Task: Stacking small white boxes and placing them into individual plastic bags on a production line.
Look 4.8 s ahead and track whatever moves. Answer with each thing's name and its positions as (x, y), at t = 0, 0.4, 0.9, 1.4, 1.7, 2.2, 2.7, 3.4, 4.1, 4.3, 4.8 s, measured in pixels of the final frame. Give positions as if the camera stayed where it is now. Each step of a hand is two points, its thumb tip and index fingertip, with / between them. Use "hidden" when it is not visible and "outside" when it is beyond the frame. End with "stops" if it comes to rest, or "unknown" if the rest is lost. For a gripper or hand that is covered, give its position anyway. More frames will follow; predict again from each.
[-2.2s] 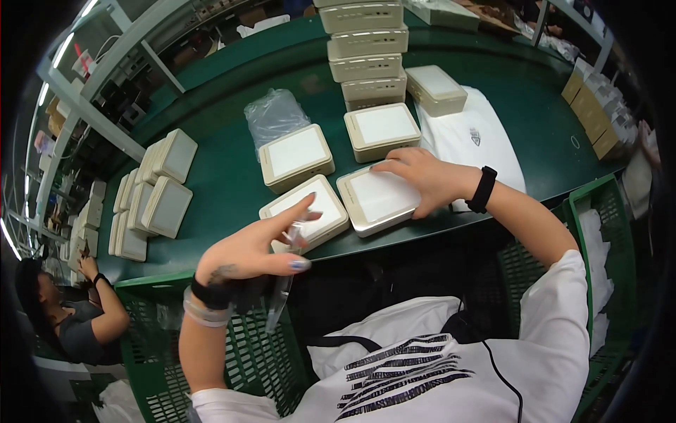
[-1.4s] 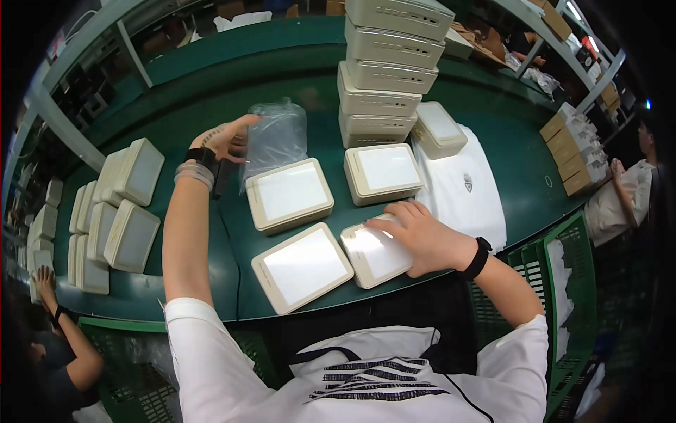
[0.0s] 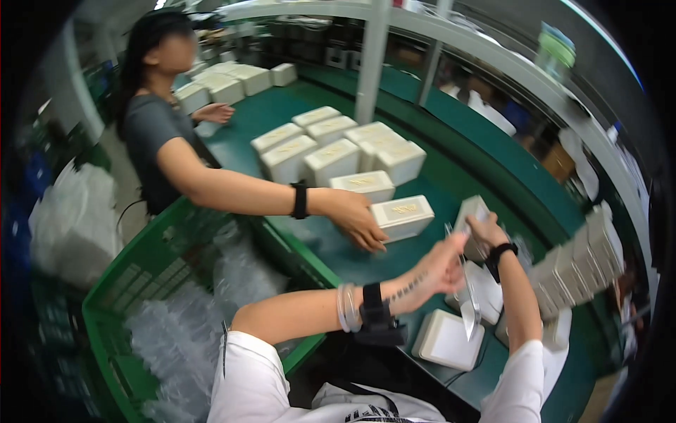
cream box with white face: (449, 339) (449, 339) (449, 339) (449, 339) (451, 337) (476, 334) (476, 334) (476, 334) (451, 335) stops
clear plastic cover: (463, 281) (437, 252) (480, 333) (451, 337) (451, 336) (470, 343) (453, 350) (470, 355) (452, 335) stops
left hand: (457, 223)/(459, 248) (404, 221)/(421, 241) (428, 267)/(414, 258) (412, 352)/(439, 299) (412, 353)/(441, 300) (448, 309)/(458, 297) (464, 291)/(492, 319) (461, 390)/(478, 308) (418, 353)/(437, 297) (406, 341)/(428, 284) (414, 351)/(437, 298)
right hand: (468, 217)/(491, 213) (479, 257)/(478, 219) (503, 339)/(515, 317) (464, 345)/(491, 311) (458, 369)/(486, 312) (480, 376)/(527, 298) (477, 364)/(508, 274) (460, 396)/(488, 330) (457, 369)/(475, 305) (458, 369)/(477, 303) (452, 376)/(476, 305)

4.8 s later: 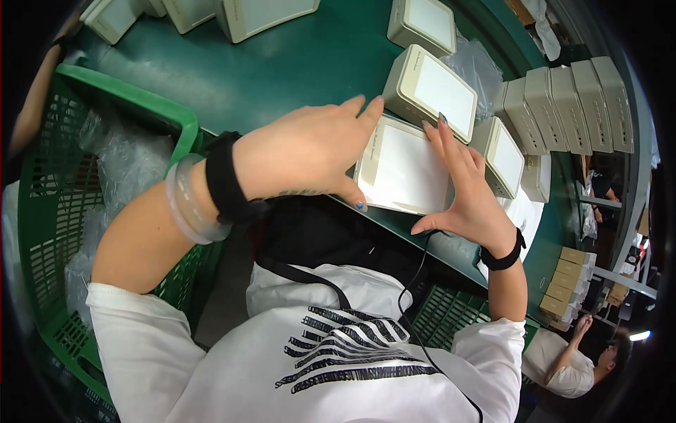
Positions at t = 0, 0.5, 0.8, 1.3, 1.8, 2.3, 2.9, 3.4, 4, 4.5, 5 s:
cream box with white face: (404, 167) (401, 175) (396, 176) (446, 93) (425, 9) (438, 6) stops
cream box with white face: (431, 92) (431, 92) (431, 92) (431, 92) (431, 92) (431, 92) (439, 110) (435, 110) (447, 177) stops
clear plastic cover: (406, 166) (408, 164) (408, 170) (476, 87) outside (448, 0) stops
left hand: (348, 197)/(372, 106) (340, 211)/(369, 120) (334, 212)/(358, 126) (340, 36)/(342, 44) (367, 119)/(368, 106) (343, 136)/(344, 111) (412, 135)/(439, 76) (406, 135)/(451, 88) (405, 117)/(436, 42) (396, 104)/(419, 59) (388, 135)/(386, 128)
right hand: (416, 234)/(444, 119) (423, 241)/(429, 137) (410, 219)/(412, 140) (456, 148)/(482, 70) (402, 4)/(448, 7) (428, 94)/(450, 42) (453, 186)/(471, 116) (486, 330)/(506, 284) (482, 203)/(507, 147) (481, 85)/(492, 70) (466, 70)/(487, 62)

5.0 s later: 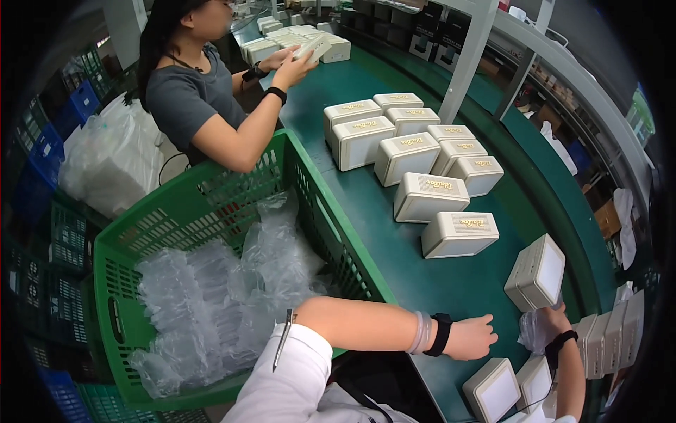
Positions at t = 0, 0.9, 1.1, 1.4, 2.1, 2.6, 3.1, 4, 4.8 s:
clear plastic bag: (538, 328) (537, 314) (537, 312) (580, 323) (577, 353) (535, 393) (500, 394) hidden hidden
clear plastic cover: hidden hidden hidden (580, 323) (577, 353) (538, 390) (541, 393) (493, 406) outside
clear plastic cover: hidden hidden hidden (580, 323) (577, 353) (538, 390) (541, 393) (490, 406) outside
left hand: (469, 353)/(471, 348) (465, 336)/(470, 328) (464, 336)/(470, 328) (495, 340)/(500, 330) (555, 361)/(550, 368) (493, 400)/(497, 389) (488, 395)/(499, 377) outside/(531, 340) outside
right hand: (542, 309)/(560, 301) (537, 304)/(549, 294) (540, 309)/(546, 301) (584, 334)/(598, 311) (559, 395)/(572, 366) (555, 417)/(565, 353) (566, 402)/(572, 374) (508, 411)/(509, 385) outside

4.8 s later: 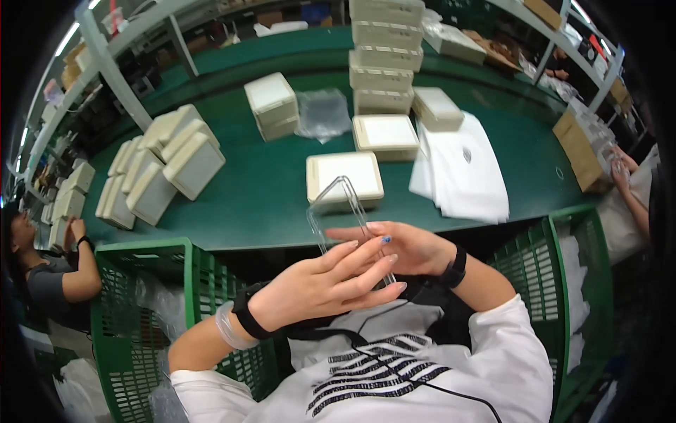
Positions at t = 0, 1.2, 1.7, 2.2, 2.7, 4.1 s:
cream box with white face: (386, 136) (388, 144) (389, 147) (380, 107) (269, 79) (270, 93)
clear plastic cover: (346, 227) (388, 144) (389, 146) (386, 103) (271, 73) (266, 80)
clear plastic cover: (354, 249) (328, 166) (328, 160) (284, 185) (276, 202) (347, 181)
left hand: (361, 289)/(400, 284) (335, 174)/(352, 125) (340, 172)/(353, 135) (308, 228)/(332, 181) (300, 219)/(312, 188) (315, 225)/(321, 163)
right hand: (365, 217)/(330, 238) (405, 166)/(380, 139) (418, 169)/(385, 132) (401, 126)/(380, 79) (286, 84)/(286, 64) (381, 217)/(364, 153)

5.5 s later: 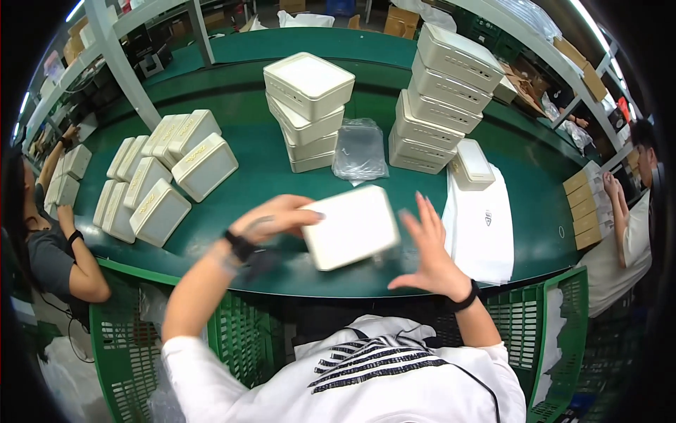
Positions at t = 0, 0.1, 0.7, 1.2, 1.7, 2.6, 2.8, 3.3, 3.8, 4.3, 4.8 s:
cream box with gold lettering: (350, 227) (380, 237) (420, 212) stops
cream box with gold lettering: (205, 166) (205, 166) (213, 168) (332, 243) (340, 239) (332, 227) stops
clear plastic bag: (359, 150) (359, 150) (359, 150) (359, 150) (359, 150) (359, 150) (352, 135) (354, 137) (421, 252) (346, 295) hidden
clear plastic cover: hidden hidden hidden hidden hidden hidden hidden (347, 136) (400, 252) (359, 268) (361, 233)
clear plastic cover: hidden hidden hidden hidden hidden hidden hidden (347, 136) (400, 252) (359, 268) (361, 233)
left hand: (320, 217)/(320, 217) (358, 218)/(355, 217) (208, 177)/(192, 154) (320, 229)/(321, 228) (327, 234)/(326, 220) (372, 174)/(342, 149) (367, 165)/(336, 133) (327, 156)/(320, 141) (353, 296)/(357, 264) (305, 310)/(306, 284) (108, 313)/(106, 301)
right hand: (402, 272)/(408, 213) (401, 263)/(393, 209) (436, 239)/(426, 192) (401, 285)/(399, 265) (406, 295)/(404, 274) (386, 282)/(385, 267) (383, 282)/(381, 268) (382, 285)/(382, 272) (434, 276)/(386, 195) (413, 253)/(384, 225) (411, 219)/(390, 203)

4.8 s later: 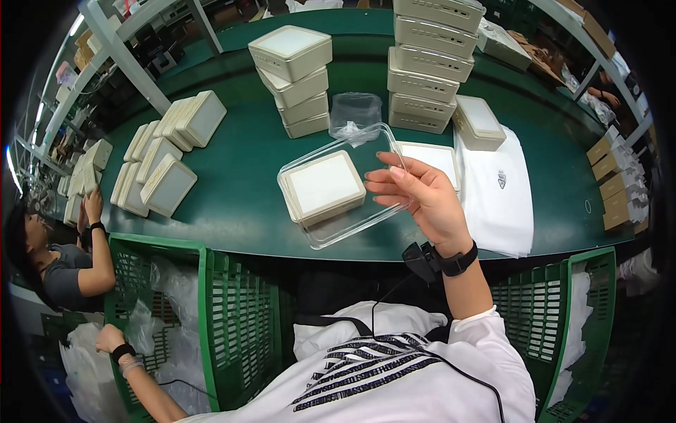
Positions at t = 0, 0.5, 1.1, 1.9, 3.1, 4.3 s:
clear plastic cover: (344, 185) (320, 250) (397, 196) (404, 226) (424, 167) (423, 165)
clear plastic cover: (344, 185) (312, 255) (243, 203) (253, 206) (397, 231) (394, 227)
left hand: (118, 277)/(118, 268) (271, 262)/(340, 226) (233, 223)/(248, 173) (245, 215)/(255, 188) (381, 265)/(401, 207) (394, 252)/(383, 188)
right hand: (396, 167)/(378, 155) (352, 226)/(338, 178) (445, 205)/(356, 167) (412, 268)/(452, 155) (438, 206)/(425, 130) (440, 206)/(427, 130)

